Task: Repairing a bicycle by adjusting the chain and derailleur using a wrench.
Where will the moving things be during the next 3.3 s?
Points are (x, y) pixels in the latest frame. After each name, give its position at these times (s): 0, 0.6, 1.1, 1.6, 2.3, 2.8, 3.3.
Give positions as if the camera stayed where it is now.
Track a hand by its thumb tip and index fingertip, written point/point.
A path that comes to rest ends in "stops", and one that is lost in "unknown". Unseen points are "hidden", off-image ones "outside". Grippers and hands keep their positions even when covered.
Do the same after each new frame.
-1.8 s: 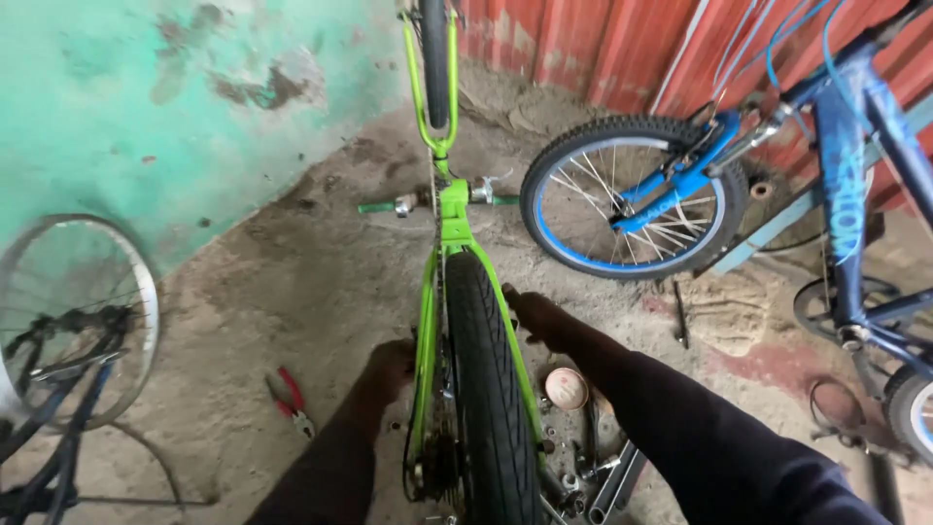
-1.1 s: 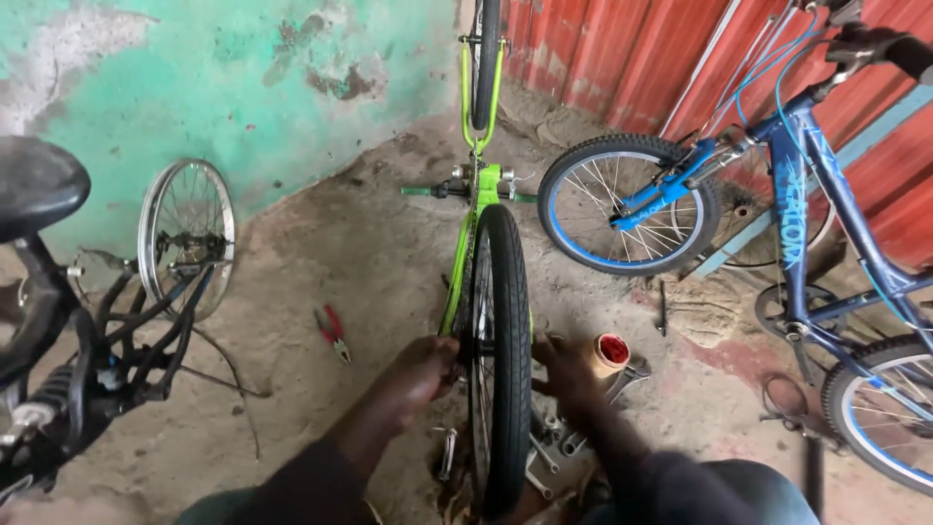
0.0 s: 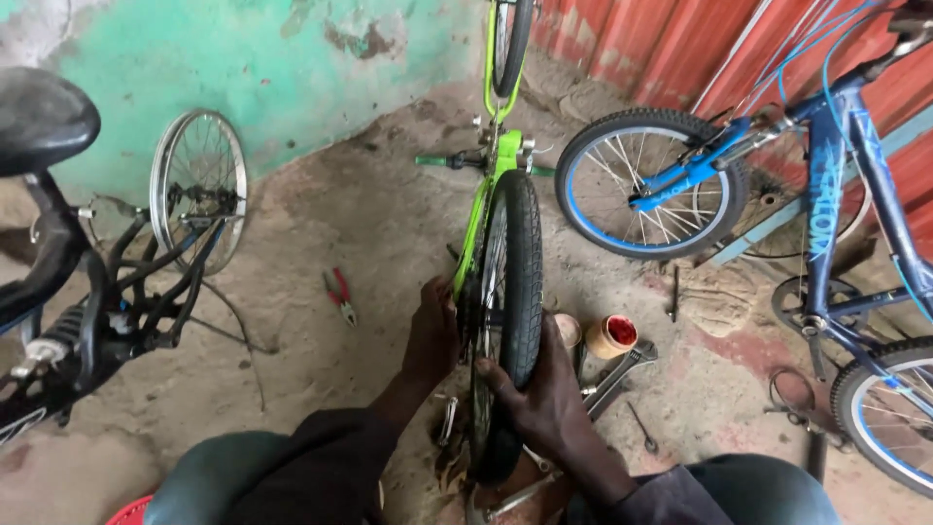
lime green bicycle: (503, 172) (507, 163) (509, 169) (524, 150) (517, 157) (479, 181) (466, 183)
left hand: (447, 301)/(446, 284) (464, 318)/(457, 307) (465, 317)/(451, 309) (450, 280)/(439, 285) (485, 264)/(477, 272) (497, 302)/(489, 294) (523, 313)/(520, 301)
right hand: (470, 378)/(524, 302) (562, 359)/(559, 326) (467, 472)/(499, 396) (515, 407)/(536, 354) unknown

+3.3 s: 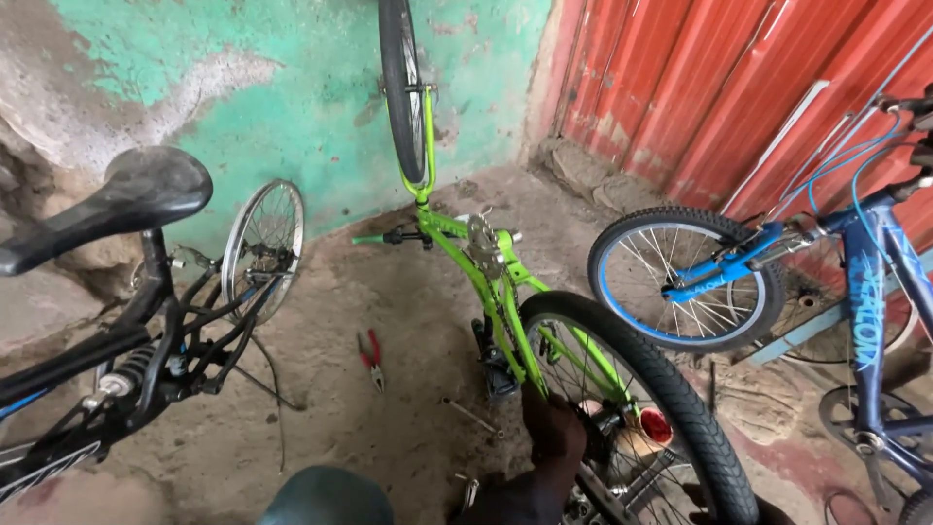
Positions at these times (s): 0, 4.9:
left hand: (547, 398)/(544, 385) (440, 228)/(455, 244)

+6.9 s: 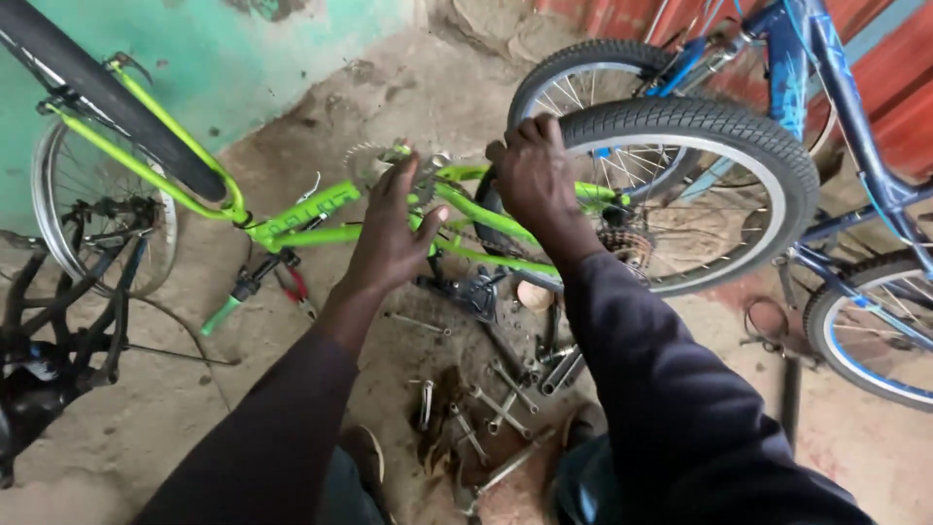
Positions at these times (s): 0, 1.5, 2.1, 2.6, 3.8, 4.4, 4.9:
lime green bicycle: (415, 201) (431, 209) (432, 208) (434, 214) (427, 214) (421, 218) (424, 210)
left hand: (443, 211)/(418, 162) (429, 173)/(423, 167) (413, 185)/(406, 174) (184, 144)/(157, 142) (159, 100)/(116, 99) (491, 241)/(487, 198) (493, 250)/(495, 195)
right hand: (495, 177)/(500, 166) (521, 373)/(512, 393) (608, 242)/(591, 267) (610, 249)/(591, 267) (623, 240)/(584, 254) (586, 247)/(572, 257) (602, 235)/(575, 246)

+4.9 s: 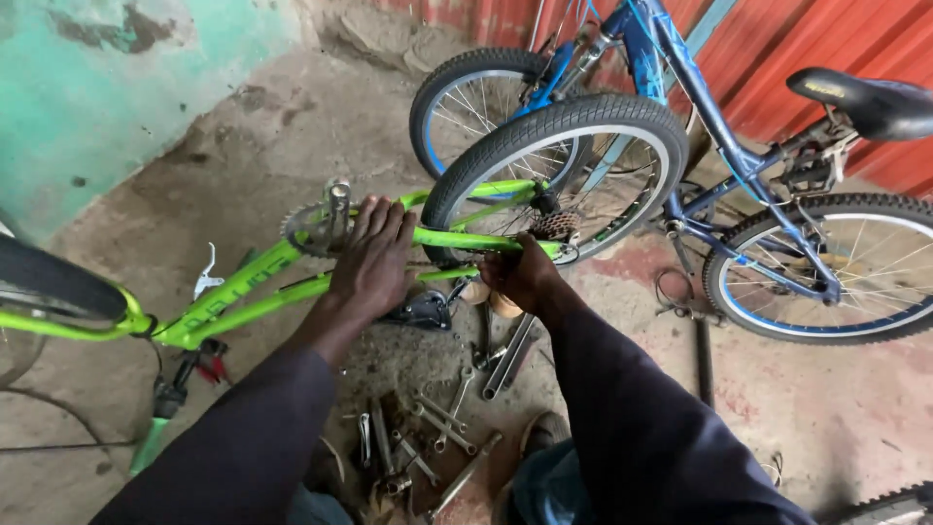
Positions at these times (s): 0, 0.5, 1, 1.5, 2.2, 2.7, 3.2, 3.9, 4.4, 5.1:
lime green bicycle: (335, 245) (337, 234) (342, 224) (335, 230) (334, 229) (336, 225) (354, 239) (317, 261) (329, 245) (326, 246)
tan jar of red grease: (506, 303) (506, 303) (506, 303) (499, 303) (490, 310) (491, 339) (493, 296) (464, 301) (442, 305) (440, 307)
left hand: (417, 274)/(408, 218) (415, 275)/(407, 222) (426, 280)/(407, 240) (426, 286)/(407, 251) (419, 277)/(402, 253) (424, 260)/(408, 236) (431, 259)/(415, 240) outside outside (130, 207)/(107, 202)
right hand: (520, 236)/(497, 251) (488, 336)/(495, 330) (465, 325)/(474, 310) (519, 298)/(537, 299) (484, 311)/(507, 291) (479, 332)/(516, 317) (483, 301)/(505, 249) (462, 311)/(454, 259) (448, 325)/(444, 265) (435, 322)/(437, 257)

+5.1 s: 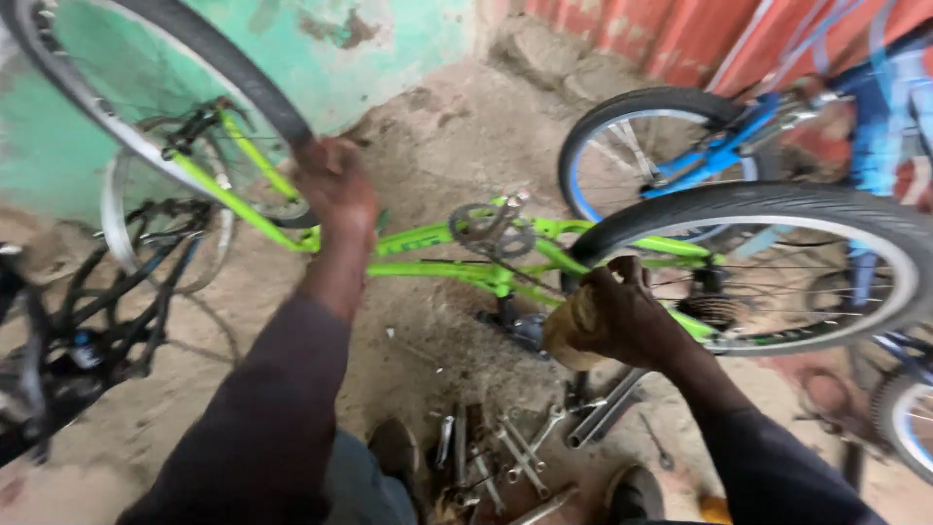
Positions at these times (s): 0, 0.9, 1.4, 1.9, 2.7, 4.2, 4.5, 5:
lime green bicycle: (496, 241) (515, 245) (515, 245) (522, 230) (499, 225) (498, 241) (495, 240) (498, 234)
tan jar of red grease: (576, 332) (580, 302) (626, 325) (782, 432) outside (795, 514) stops
round jar lid: hidden (635, 310) (662, 309) (820, 419) outside (818, 519) stops
dirty brown rag: (469, 452) (469, 452) (469, 452) (469, 452) (469, 452) (469, 452) (469, 452) (471, 430)
left hand: (349, 161)/(334, 153) (572, 271)/(563, 264) (594, 288)/(569, 256) (582, 313)/(581, 269) (557, 331)/(568, 272) (548, 271)/(548, 271) (552, 291)/(535, 278) (554, 305)/(535, 287)
right hand: (568, 345)/(589, 282) (629, 307)/(620, 258) (653, 291)/(654, 271) (775, 429)/(805, 397) (807, 492)/(837, 492) (519, 481)/(526, 470) (513, 481)/(520, 460) (452, 468)/(473, 448)

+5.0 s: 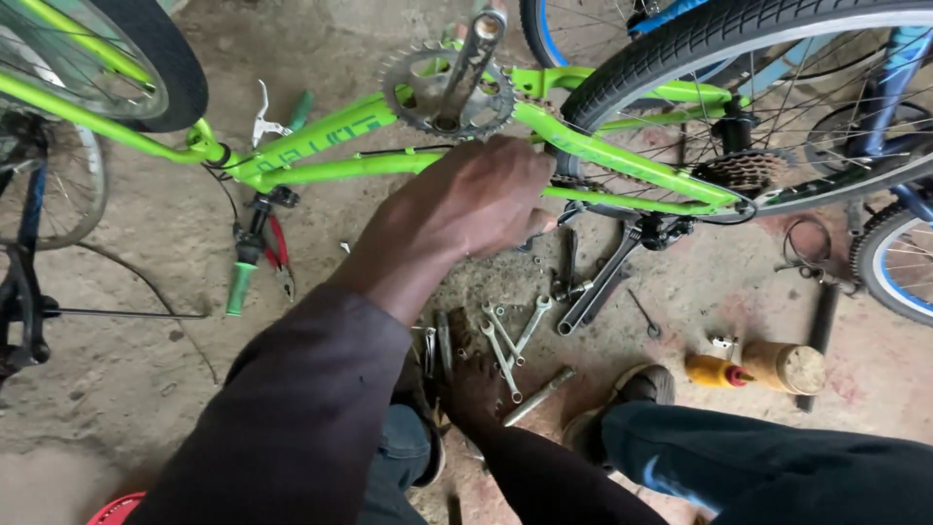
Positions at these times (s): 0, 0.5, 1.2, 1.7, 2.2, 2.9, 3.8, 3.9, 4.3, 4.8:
dirty brown rag: (455, 347) (519, 363) (667, 289) (678, 319) stops
silver cylindrical metal tool: (539, 395) (601, 350) (698, 293) stops
small silver wrench: (430, 351) (430, 351) (430, 351) (488, 351) (765, 331) (879, 334) outside outside outside outside
left hand: (540, 208)/(512, 185) (533, 215)/(521, 195) (536, 223)/(521, 202) (547, 231)/(529, 212) (624, 264)/(620, 270) (667, 254)/(658, 244) (651, 217)/(647, 185) (657, 217)/(646, 188) (683, 190)/(642, 187) (720, 187)/(667, 197)
right hand: (440, 388)/(459, 363) (552, 361)/(565, 366) (610, 316)/(623, 309) (471, 364)/(480, 360) (742, 261)/(683, 272) (716, 276)/(687, 282) (780, 210)/(788, 205) (783, 213)/(791, 205) (790, 213)/(797, 204) (797, 215)/(803, 207)

